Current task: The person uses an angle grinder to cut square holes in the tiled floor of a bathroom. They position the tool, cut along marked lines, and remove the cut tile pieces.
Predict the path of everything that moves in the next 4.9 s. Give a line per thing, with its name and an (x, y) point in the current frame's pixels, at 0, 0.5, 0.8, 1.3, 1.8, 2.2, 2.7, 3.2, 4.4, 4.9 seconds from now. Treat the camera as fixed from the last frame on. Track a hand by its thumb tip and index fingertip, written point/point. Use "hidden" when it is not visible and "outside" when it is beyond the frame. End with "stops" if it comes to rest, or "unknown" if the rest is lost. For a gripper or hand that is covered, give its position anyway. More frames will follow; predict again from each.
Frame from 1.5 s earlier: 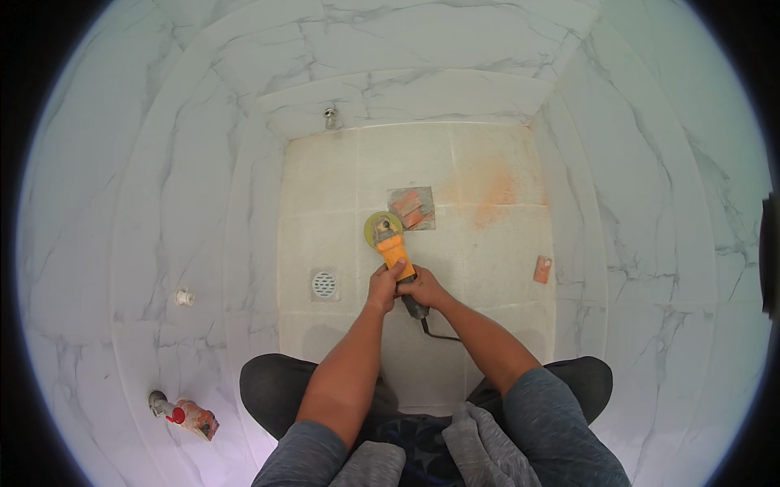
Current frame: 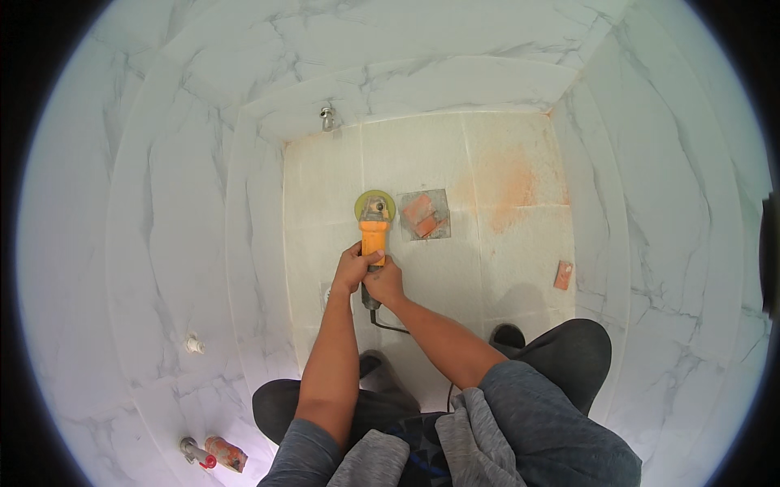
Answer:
orange angle grinder: (373, 237) (382, 235) (381, 233) (382, 233) (381, 232) (381, 230) (381, 231) (381, 228) (382, 219) (381, 221)
left hand: (383, 251)/(378, 243) (390, 248)/(384, 239) (392, 246)/(385, 237) (391, 247)/(384, 236) (391, 246)/(383, 235) (388, 245)/(381, 233) (389, 245)/(381, 233) (388, 243)/(380, 230) (385, 235)/(380, 224) (382, 238)/(378, 224)
right hand: (362, 269)/(377, 261) (368, 266)/(382, 259) (368, 264)/(382, 257) (369, 263)/(381, 258) (368, 262)/(380, 256) (365, 259)/(378, 254) (364, 259)/(378, 254) (361, 256)/(376, 252) (356, 243)/(375, 240) (353, 246)/(372, 242)

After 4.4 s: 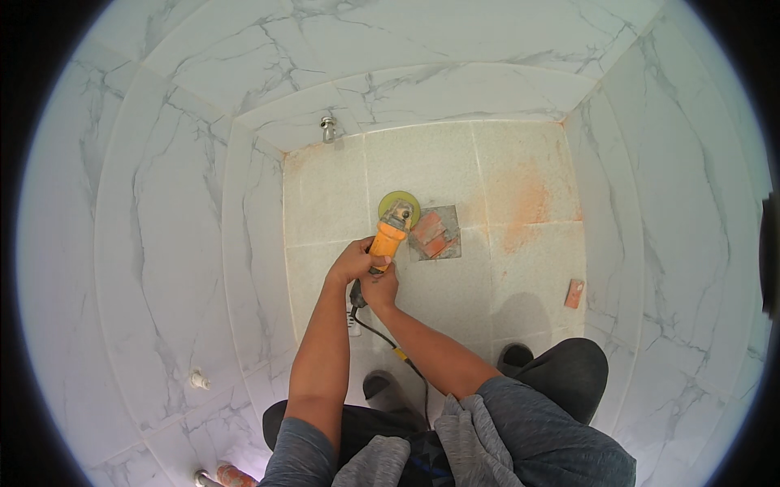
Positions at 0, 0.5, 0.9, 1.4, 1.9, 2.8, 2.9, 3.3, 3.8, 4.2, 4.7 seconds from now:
orange angle grinder: (386, 241) (385, 243) (387, 238) (388, 238) (388, 237) (391, 231) (389, 233) (395, 227) (394, 228) (396, 225) (387, 215)
left hand: (389, 259)/(385, 245) (386, 262)/(383, 246) (389, 257)/(388, 242) (388, 258)/(386, 241) (389, 256)/(387, 239) (392, 251)/(389, 234) (392, 252)/(389, 235) (396, 247)/(394, 231) (396, 246)/(394, 230) (399, 244)/(396, 226) (395, 231)/(389, 212)
right hand: (360, 267)/(380, 261) (357, 269)/(377, 264) (359, 263)/(380, 258) (358, 262)/(377, 258) (359, 261)/(378, 255) (361, 254)/(380, 250) (361, 255)/(380, 251) (365, 251)/(384, 246) (365, 251)/(384, 247) (368, 249)/(387, 246) (364, 244)/(384, 235)

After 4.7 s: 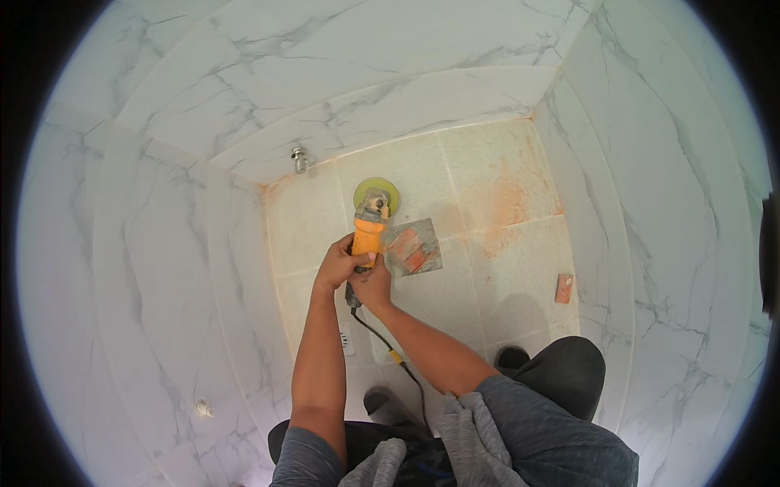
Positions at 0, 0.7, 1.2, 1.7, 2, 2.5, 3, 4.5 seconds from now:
orange angle grinder: (367, 239) (456, 200) (460, 196) (475, 194) (473, 193) (492, 193) (488, 189) (391, 271)
square orange cut piece: (405, 242) (404, 202) (399, 193) (394, 183) (398, 160) (495, 303) stops
grey mortar chunk: hidden hidden (418, 186) (418, 186) (418, 186) (414, 192) hidden (573, 279)
left hand: (375, 254)/(369, 235) (399, 203)/(403, 203) (401, 182)/(402, 187) (383, 184)/(366, 174) (391, 168)/(389, 166) (406, 198)/(403, 184) (496, 252)/(497, 253) (401, 280)/(397, 281)
right hand: (348, 268)/(367, 257) (436, 228)/(452, 221) (442, 226)/(458, 218) (452, 225)/(471, 217) (452, 224)/(471, 214) (464, 227)/(479, 217) (465, 223)/(479, 216) (391, 301)/(401, 294)

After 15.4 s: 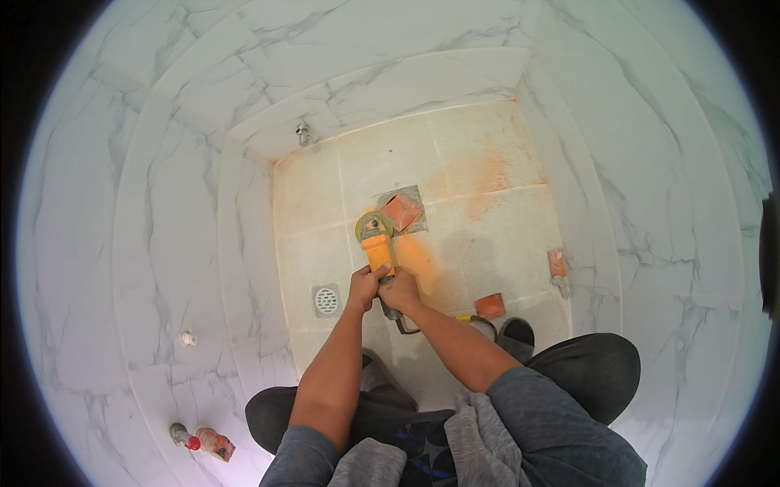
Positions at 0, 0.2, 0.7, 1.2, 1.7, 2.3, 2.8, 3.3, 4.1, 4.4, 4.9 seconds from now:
orange angle grinder: (378, 253) (379, 255) (364, 266) (373, 238) (460, 188) (446, 184) (465, 181) (445, 196) (455, 203) stops
left hand: (387, 264)/(387, 266) (387, 265)/(388, 266) (373, 271)/(374, 271) (372, 248)/(377, 246) (412, 246)/(400, 228) (481, 295)/(478, 286) (499, 262)/(503, 266) (447, 229)/(452, 228) (470, 207)/(472, 212) stops
right hand: (379, 284)/(390, 277) (380, 284)/(391, 278) (374, 291)/(383, 282) (374, 268)/(387, 256) (443, 213)/(448, 212) (434, 215)/(437, 215) (451, 213)/(461, 213) (451, 224)/(463, 212) (468, 226)/(475, 212) stops

